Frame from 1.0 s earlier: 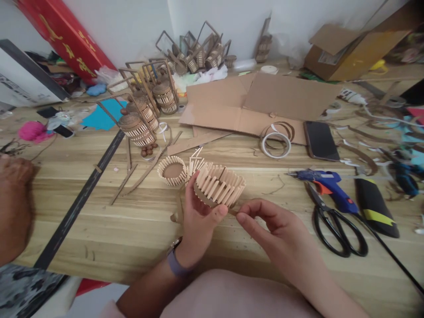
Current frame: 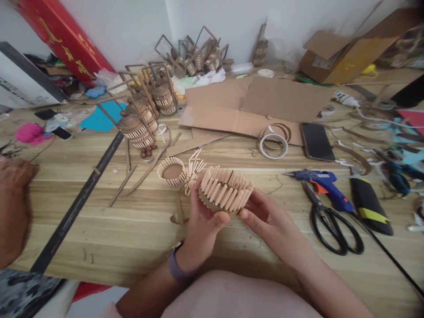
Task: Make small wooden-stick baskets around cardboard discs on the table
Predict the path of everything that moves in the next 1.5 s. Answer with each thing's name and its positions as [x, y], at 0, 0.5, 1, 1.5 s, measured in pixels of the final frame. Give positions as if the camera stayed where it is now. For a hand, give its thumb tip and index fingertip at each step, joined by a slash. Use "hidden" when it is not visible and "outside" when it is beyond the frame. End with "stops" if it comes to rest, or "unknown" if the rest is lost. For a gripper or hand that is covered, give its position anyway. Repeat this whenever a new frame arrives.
left hand: [226, 213]/[207, 176] [227, 210]/[212, 183] [234, 218]/[214, 179] [229, 216]/[218, 179]
right hand: [235, 209]/[229, 189] [233, 212]/[230, 190] [235, 214]/[235, 187] [246, 210]/[235, 191]

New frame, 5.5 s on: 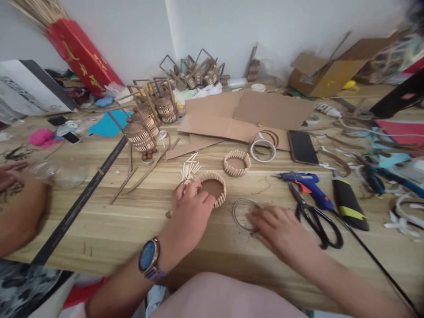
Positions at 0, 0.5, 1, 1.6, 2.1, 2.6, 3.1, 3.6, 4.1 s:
larger wooden-stick basket: [211, 189] [224, 200] [223, 200] [226, 201] [226, 201] [226, 201] [226, 203] [225, 201] [219, 191]
long brown paper strip: [170, 214] [186, 202] [204, 188] [225, 192] [223, 177] [225, 186] [239, 230] [231, 221] [242, 185]
thin roll of white double-sided tape: [247, 215] [267, 189] stops
left hand: [206, 202]/[211, 209] [199, 194]/[198, 187] [191, 198]/[192, 208] [202, 191]/[209, 193] [194, 179]/[196, 182] [207, 213]/[212, 188] [215, 222]/[223, 208] [221, 220]/[217, 218] [211, 205]/[209, 199]
right hand: [256, 223]/[254, 219] [273, 200]/[266, 191] [218, 209]/[225, 179] [227, 214]/[227, 188] [253, 183]/[251, 185] [245, 211]/[244, 212] [240, 220]/[238, 224] [235, 225]/[237, 234] [264, 202]/[264, 210]

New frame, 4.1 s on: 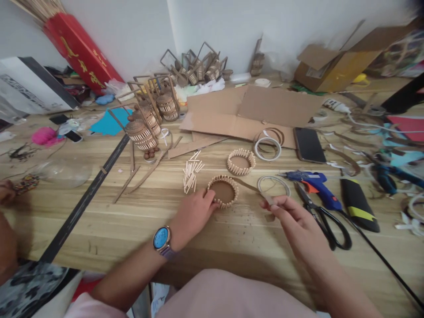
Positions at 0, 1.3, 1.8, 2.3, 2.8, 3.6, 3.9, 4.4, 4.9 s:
long brown paper strip: [246, 185] [260, 236] [262, 238] [269, 246] [325, 255] [272, 232] [252, 228] [247, 228] [257, 229]
thin roll of white double-sided tape: [274, 189] [274, 189] [274, 189] [274, 189] [274, 189] [290, 178] [262, 208] [262, 213] [303, 258]
left hand: [214, 204]/[213, 198] [207, 221]/[198, 232] [211, 220]/[208, 219] [207, 226]/[215, 232] [220, 230]/[229, 237] [235, 229]/[239, 235] [236, 224]/[237, 213] [236, 229]/[236, 233] [236, 251]/[237, 235]
right hand: [269, 202]/[269, 210] [312, 244]/[321, 259] [319, 227]/[325, 233] unknown

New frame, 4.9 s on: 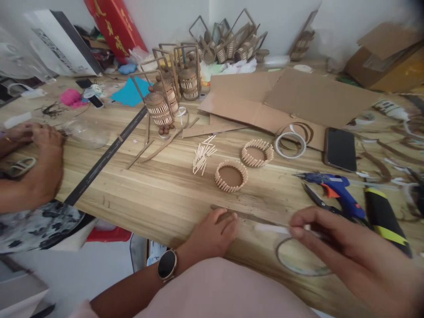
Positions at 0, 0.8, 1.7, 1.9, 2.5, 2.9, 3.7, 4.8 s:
long brown paper strip: [258, 220] [255, 218] [293, 231] [292, 232] [292, 232] [293, 233] [299, 234] [249, 220]
thin roll of white double-sided tape: [303, 254] [259, 237] [244, 231] [244, 233] [244, 232] [245, 232] [249, 234] [279, 252]
left hand: [232, 234]/[236, 221] [232, 237]/[234, 223] [223, 242]/[225, 221] [221, 241]/[224, 222] [220, 241]/[223, 224] [219, 241]/[220, 223] [216, 223]/[220, 210] [217, 218]/[220, 209]
right hand: [292, 227]/[291, 225] [239, 218]/[246, 226] [228, 206]/[230, 215] [226, 207]/[229, 215] [229, 208]/[231, 217] [229, 208]/[231, 216] [231, 208]/[235, 223] [250, 220]/[265, 238]

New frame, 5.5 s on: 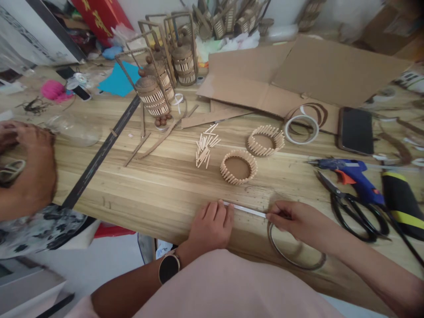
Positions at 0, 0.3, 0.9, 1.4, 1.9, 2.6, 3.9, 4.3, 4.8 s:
long brown paper strip: [260, 213] [259, 213] [255, 212] [248, 211] [252, 213] [263, 214] [269, 216] [254, 213] [243, 210]
thin roll of white double-sided tape: [296, 243] [297, 242] [293, 241] [282, 235] [294, 240] [312, 244] [328, 253] [307, 245] [300, 240]
left hand: [224, 215]/[230, 206] [226, 214]/[230, 206] [223, 213]/[225, 204] [243, 225]/[244, 215] [243, 225]/[245, 213] [241, 223]/[245, 213] [243, 223]/[250, 212] [243, 222]/[247, 212] [247, 227]/[254, 216]
right hand: [266, 215]/[276, 225] [265, 213]/[276, 225] [265, 215]/[274, 227] [255, 214]/[267, 225] [263, 216]/[263, 224] [276, 221]/[267, 215] [288, 221]/[299, 227] [273, 218]/[280, 225] [266, 213]/[284, 228]

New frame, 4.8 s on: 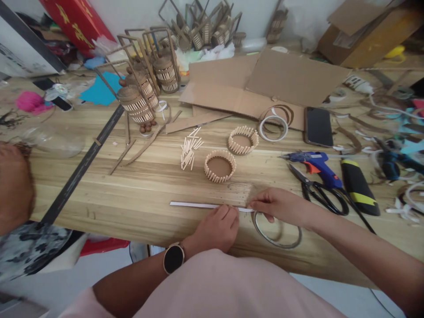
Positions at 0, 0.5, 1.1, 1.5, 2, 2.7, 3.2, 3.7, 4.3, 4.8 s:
long brown paper strip: [229, 207] [229, 207] [228, 206] [229, 207] [228, 208] [234, 207] [243, 182] [234, 157] [231, 181] [233, 177]
thin roll of white double-sided tape: [277, 227] [291, 230] [300, 234] [301, 234] [304, 234] [314, 218] [322, 205] hidden hidden [258, 197]
left hand: [233, 222]/[238, 211] [234, 221]/[240, 209] [238, 221]/[243, 210] [240, 221]/[244, 210] [239, 220]/[243, 210] [236, 214]/[236, 205] [184, 179]/[186, 183] [196, 160]/[191, 164] [210, 180]/[210, 179] [224, 179]/[225, 175]
right hand: [247, 206]/[264, 218] [257, 212]/[265, 213] [266, 212]/[276, 219] [270, 211]/[277, 220] [276, 212]/[285, 225] [283, 209]/[282, 216] [310, 188]/[308, 192] [289, 165]/[280, 170] [242, 186]/[242, 192] [240, 179]/[242, 187]

